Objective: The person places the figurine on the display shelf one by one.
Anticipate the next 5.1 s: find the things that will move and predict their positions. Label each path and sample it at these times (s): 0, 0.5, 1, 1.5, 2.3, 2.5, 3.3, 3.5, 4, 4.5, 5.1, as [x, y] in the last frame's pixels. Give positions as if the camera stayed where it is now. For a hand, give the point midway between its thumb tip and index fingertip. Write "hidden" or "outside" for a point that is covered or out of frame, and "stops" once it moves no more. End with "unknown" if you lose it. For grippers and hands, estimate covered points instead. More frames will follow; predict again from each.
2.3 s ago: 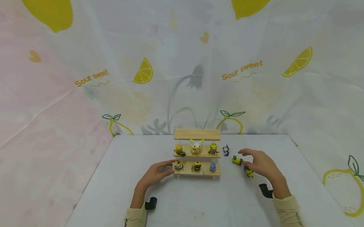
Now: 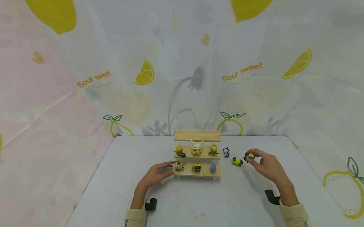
yellow and dark blue minion figurine: [249, 156] [242, 143] [224, 126] [196, 120] [180, 131] stops
right hand: [245, 158] [239, 144] [221, 127] [192, 121] [176, 132] [175, 133] [179, 131] [187, 128] [209, 129] [221, 136] [226, 152]

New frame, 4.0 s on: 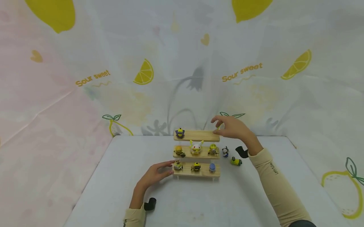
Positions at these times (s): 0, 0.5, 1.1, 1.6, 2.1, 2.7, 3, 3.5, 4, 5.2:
purple and white Kuromi figurine: [225, 152] [225, 152] [225, 152] [225, 152] [233, 146] [236, 131] [227, 124] [209, 123] [197, 129] [196, 133]
right hand: [209, 129] [221, 136] [225, 152] [225, 154] [233, 150] [237, 136] [230, 128] [210, 127] [198, 132] [204, 135]

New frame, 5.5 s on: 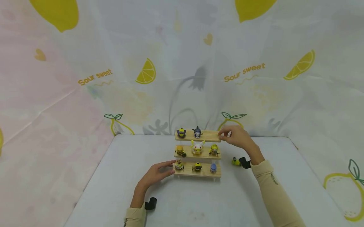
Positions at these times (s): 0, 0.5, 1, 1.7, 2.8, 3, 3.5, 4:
yellow and green minion figurine: [237, 162] [237, 162] [237, 162] [236, 164] [237, 140] [233, 134] [220, 128] [214, 132]
right hand: [216, 137] [227, 146] [232, 158] [232, 166] [232, 142] [229, 134] [216, 129] [210, 132]

